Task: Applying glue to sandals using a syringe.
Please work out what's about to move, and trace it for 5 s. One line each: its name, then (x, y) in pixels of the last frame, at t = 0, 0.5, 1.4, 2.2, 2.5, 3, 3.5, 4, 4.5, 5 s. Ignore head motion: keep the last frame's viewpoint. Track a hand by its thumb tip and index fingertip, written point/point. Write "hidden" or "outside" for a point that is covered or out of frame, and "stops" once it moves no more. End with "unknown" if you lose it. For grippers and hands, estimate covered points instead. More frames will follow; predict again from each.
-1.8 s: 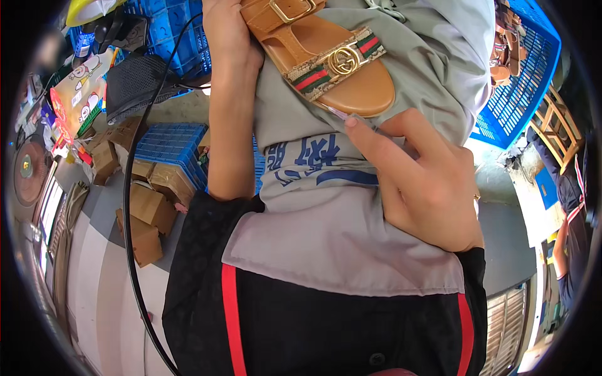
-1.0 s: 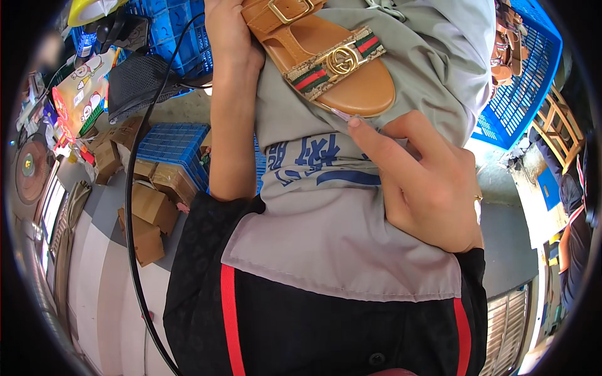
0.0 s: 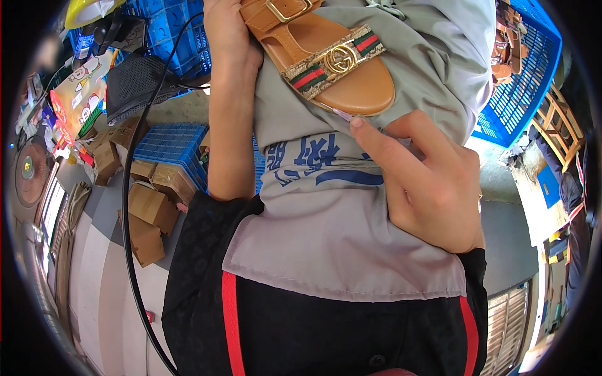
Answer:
tan buckle sandal with striped strap: (315, 49) (314, 49) (315, 51) (325, 45) (316, 47) (287, 35) (287, 29) (291, 21) (299, 32) (329, 19)
clear plastic glue syringe: (380, 134) (388, 138) (385, 137) (475, 121) (435, 110) (431, 115) (426, 88) (429, 104) (502, 55) (469, 28)
right hand: (399, 156)/(362, 127) (408, 161)/(371, 132) (406, 164)/(367, 133) (463, 155)/(472, 114) (433, 137)/(439, 91) (426, 145)/(431, 97) (414, 123)/(418, 70) (411, 135)/(405, 79) (497, 72)/(489, 25) (451, 48)/(460, 12)

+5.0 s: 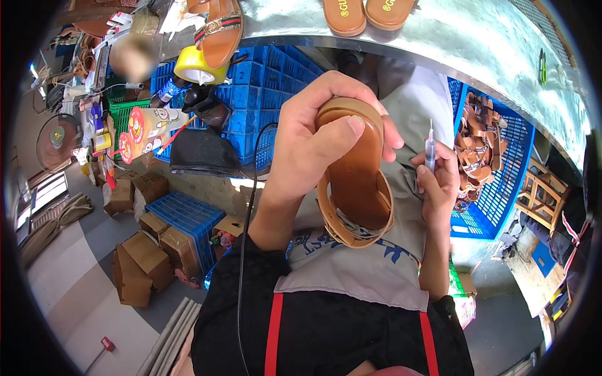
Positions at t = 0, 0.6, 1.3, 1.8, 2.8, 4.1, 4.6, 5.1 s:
tan buckle sandal with striped strap: (354, 174) (358, 171) (348, 160) (367, 135) (410, 133) (409, 185) (407, 177) (450, 134)
clear plastic glue syringe: (430, 154) (433, 154) (484, 72) (483, 64) (482, 48) stops
left hand: (360, 122)/(374, 108) (359, 113)/(372, 102) (327, 89)/(338, 82) (305, 71)/(309, 61) (366, 168)/(360, 175) (415, 165)/(410, 126) (413, 140)/(406, 114) (427, 82)/(424, 79)
right hand: (422, 169)/(429, 143) (422, 167)/(432, 141) (480, 83)/(495, 65) (418, 174)/(414, 144) (432, 187)/(454, 134) (428, 187)/(414, 170) (423, 174)/(411, 168) (462, 100)/(450, 114)

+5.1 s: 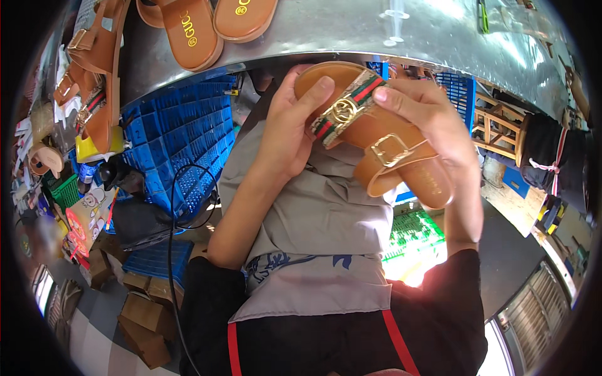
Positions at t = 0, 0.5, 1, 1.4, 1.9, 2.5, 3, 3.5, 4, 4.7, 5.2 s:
tan buckle sandal with striped strap: (372, 130) (415, 116) (414, 113) (414, 112) (367, 144) (325, 228) (323, 233) (321, 237) (323, 238) (325, 226) (325, 226)
left hand: (327, 77)/(325, 69) (368, 79)/(381, 83) (367, 73)/(393, 78) (367, 69)/(391, 72) (341, 99)/(351, 80) (308, 205)/(319, 192) (306, 205)/(313, 198) (308, 211)/(313, 205) (301, 215)/(316, 197) (238, 171)/(245, 169) (251, 175)/(250, 160)
right hand: (378, 86)/(367, 104) (405, 68)/(397, 91) (396, 64)/(398, 91) (393, 63)/(396, 89) (383, 110)/(373, 116) (334, 217)/(339, 215) (328, 221)/(336, 218) (328, 231)/(342, 223) (328, 234)/(338, 224) (334, 207)/(335, 210) (334, 207)/(334, 210)

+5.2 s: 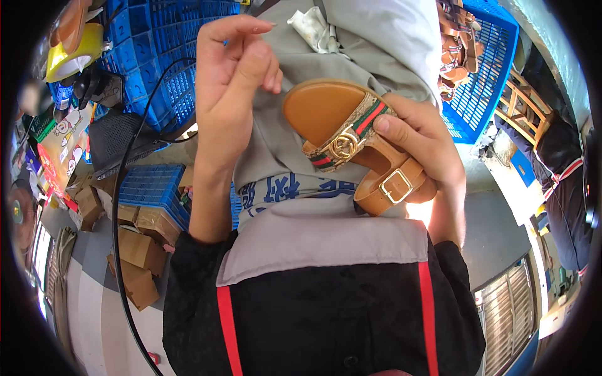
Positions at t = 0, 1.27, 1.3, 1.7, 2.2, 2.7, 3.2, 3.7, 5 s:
tan buckle sandal with striped strap: (357, 146) (371, 70) (372, 70) (386, 79) (394, 107) (394, 125) (414, 155) (409, 128) hidden
left hand: (269, 54)/(273, 32) (397, 62)/outside (391, 61)/outside (393, 67)/outside (418, 113)/outside (414, 96)/outside (433, 97)/(505, 34) (432, 54)/outside (155, 15)/(150, 4)
right hand: (376, 122)/(371, 127) (421, 59)/(390, 62) (429, 49)/(394, 55) (453, 57)/(414, 70) (456, 80)/(348, 41) (489, 90)/(355, 33) (449, 125)/(453, 110) (512, 103)/(446, 111) outside

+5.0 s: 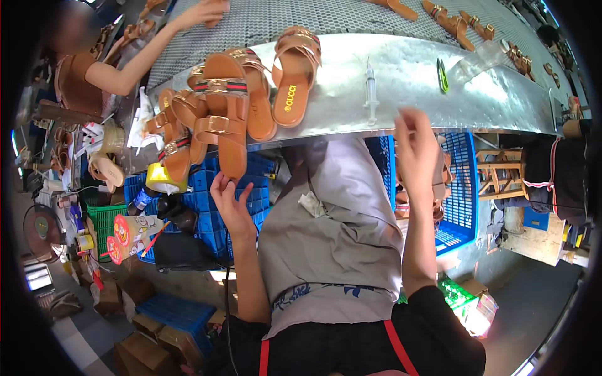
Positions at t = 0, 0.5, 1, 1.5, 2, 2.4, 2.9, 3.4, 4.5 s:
tan buckle sandal with striped strap: (224, 115) (259, 124) (337, 180) (309, 200) (308, 221) (298, 217) (295, 216) (291, 214) (298, 217)
clear plastic glue syringe: (371, 91) (385, 127) (378, 205) (345, 217) (381, 178) (366, 158) (366, 166) (343, 184) (345, 185)
left hand: (226, 183)/(221, 173) (271, 182)/(271, 162) (302, 217)/(312, 185) (304, 186)/(290, 186) (311, 200)/(289, 203) (299, 195)/(283, 203) (294, 196)/(283, 201) (286, 197)/(278, 198) (306, 209)/(287, 205)
right hand: (399, 119)/(404, 114) (367, 139)/(368, 129) (351, 220)/(348, 201) (326, 237)/(323, 215) (379, 188)/(372, 176) (362, 173)/(366, 162) (360, 184)/(369, 162) (340, 197)/(343, 173) (344, 198)/(347, 174)

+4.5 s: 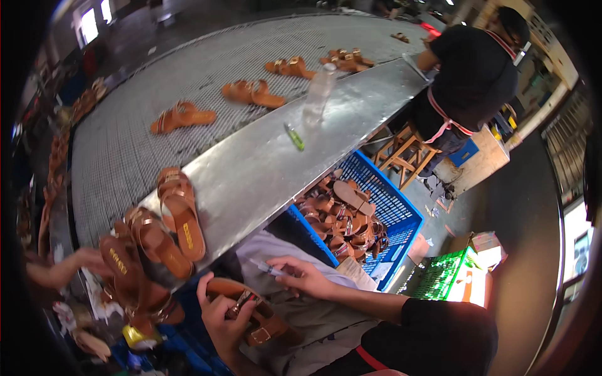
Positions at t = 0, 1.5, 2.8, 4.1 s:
tan buckle sandal with striped strap: (250, 315) (236, 313) hidden (237, 326)
clear plastic glue syringe: (273, 270) (280, 268) (271, 306) (273, 305)
left hand: (251, 306)/(236, 311) (206, 299)/(208, 299) unknown
right hand: (279, 279)/(269, 261) (277, 279)/(266, 268) (284, 313)/(261, 303) (290, 305)/(261, 307)

